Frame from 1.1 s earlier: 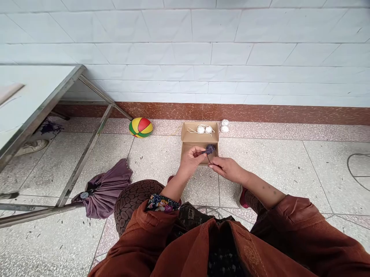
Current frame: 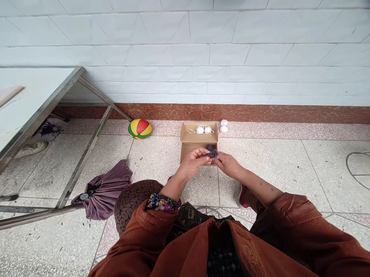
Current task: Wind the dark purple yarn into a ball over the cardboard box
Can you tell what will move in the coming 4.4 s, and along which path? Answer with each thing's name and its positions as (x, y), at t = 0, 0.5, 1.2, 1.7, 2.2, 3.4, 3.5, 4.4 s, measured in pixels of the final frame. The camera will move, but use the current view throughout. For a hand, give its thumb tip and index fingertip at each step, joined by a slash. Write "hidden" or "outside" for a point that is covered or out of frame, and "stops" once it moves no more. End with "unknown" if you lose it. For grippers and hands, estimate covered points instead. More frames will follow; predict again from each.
small dark purple yarn bundle: (212, 155) (216, 162) (215, 159) (212, 159) (207, 156) (209, 159) stops
right hand: (213, 159)/(211, 162) (214, 150)/(214, 155) (210, 156)/(212, 161) (215, 150)/(215, 154) (212, 160)/(211, 162) (214, 153)/(212, 155) stops

